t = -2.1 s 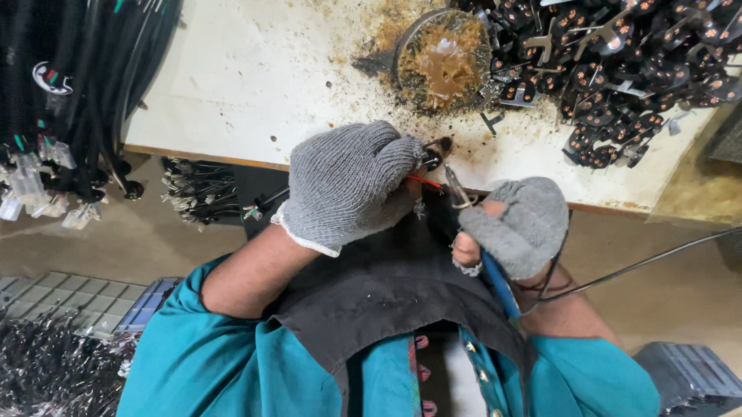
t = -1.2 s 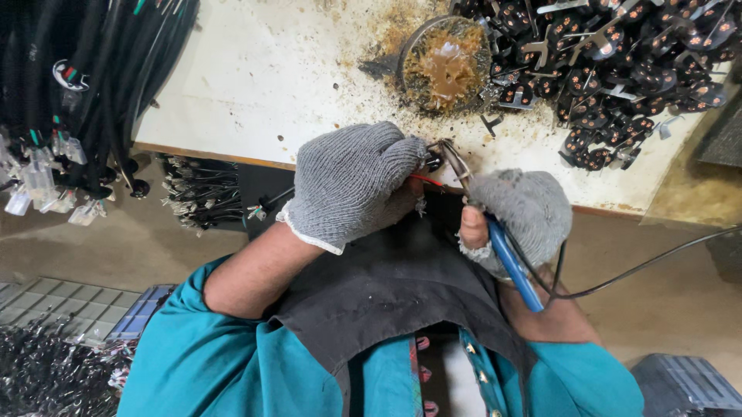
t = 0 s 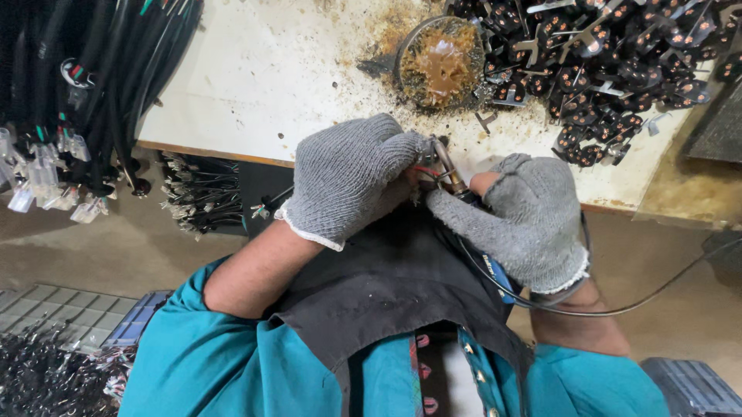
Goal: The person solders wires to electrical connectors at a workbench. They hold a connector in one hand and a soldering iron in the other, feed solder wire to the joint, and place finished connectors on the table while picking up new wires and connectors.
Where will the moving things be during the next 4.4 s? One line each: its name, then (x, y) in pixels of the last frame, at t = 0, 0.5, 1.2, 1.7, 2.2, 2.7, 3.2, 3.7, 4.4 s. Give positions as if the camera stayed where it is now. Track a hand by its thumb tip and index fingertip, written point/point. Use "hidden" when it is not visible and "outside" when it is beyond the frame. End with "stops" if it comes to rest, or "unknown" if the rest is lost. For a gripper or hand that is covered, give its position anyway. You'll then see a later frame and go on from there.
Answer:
blue-handled soldering iron: (478, 220) (513, 231) (514, 205) (515, 214) (529, 219) (546, 197) (533, 200) (514, 224) (464, 202)
black cable with red and green wires and soldered connector: (417, 168) (417, 166) (417, 174) (413, 178) (400, 198) (374, 74) (372, 88) (379, 202) (409, 181)
left hand: (413, 177)/(413, 152) (412, 178)/(411, 155) (413, 187)/(409, 180) (416, 197)/(416, 182) (417, 206)/(400, 202) (410, 73)/(388, 74) (403, 87)/(384, 89) (398, 232)/(388, 222) (400, 192)/(394, 185)
right hand: (447, 216)/(451, 209) (477, 200)/(487, 192) (429, 194)/(446, 179) (436, 195)/(448, 187) (456, 200)/(467, 190) (474, 157)/(488, 151) (467, 161)/(478, 158) (439, 194)/(461, 177) (427, 180)/(429, 181)

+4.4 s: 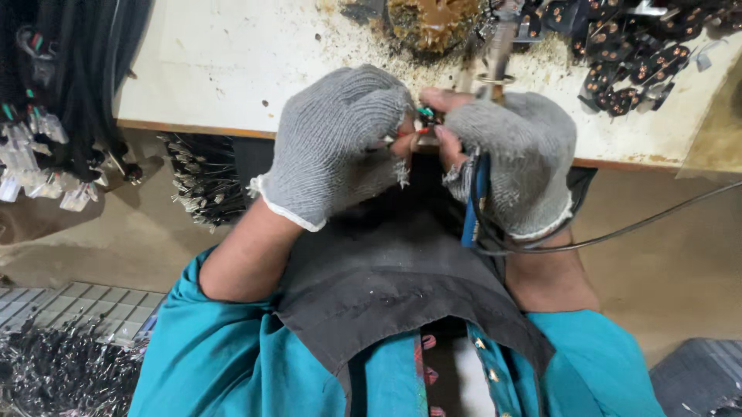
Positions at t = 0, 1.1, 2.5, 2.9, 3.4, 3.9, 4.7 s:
blue-handled soldering iron: (485, 145) (506, 173) (498, 186) (483, 195) (483, 199) (505, 180) (552, 128)
black cable with red and green wires and soldered connector: (417, 125) (427, 94) (423, 84) (422, 80) (423, 87) (420, 91) (425, 99)
left hand: (408, 141)/(399, 130) (421, 119)/(410, 95) (419, 102)/(413, 69) (421, 102)/(413, 71) (418, 105)/(410, 74) (412, 113)/(407, 76) (419, 105)/(415, 84)
right hand: (439, 121)/(441, 121) (456, 178)/(487, 144) (464, 176)/(473, 150) (458, 181)/(457, 157) (450, 175)/(465, 180) (484, 152)/(510, 128) (500, 97)/(499, 101)

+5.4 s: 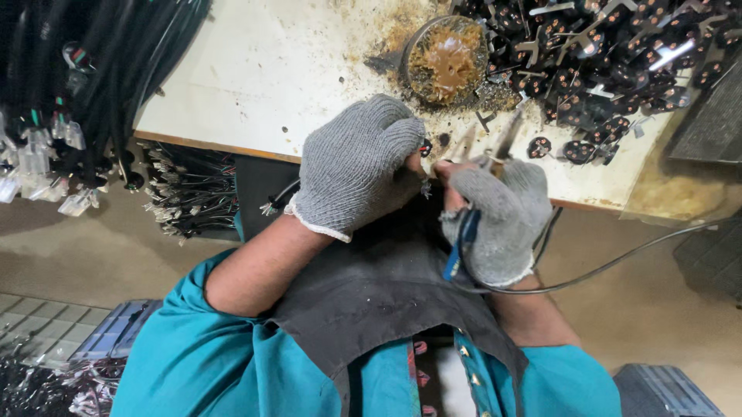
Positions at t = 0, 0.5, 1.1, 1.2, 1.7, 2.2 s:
blue-handled soldering iron: (481, 195) (488, 167) (488, 183) (491, 178) (495, 176) (504, 186)
small black connector with copper contacts: (538, 147) (538, 147) (455, 136) (457, 135) (457, 128) (457, 139)
left hand: (418, 164)/(416, 139) (415, 170)/(409, 148) (413, 150)/(414, 137) (416, 150)/(414, 139) (420, 175)/(413, 145) (420, 179)/(421, 152)
right hand: (452, 171)/(450, 161) (453, 144)/(456, 132) (450, 154)/(442, 151) (454, 148)/(454, 144) (448, 143)/(457, 139) (441, 163)/(453, 137)

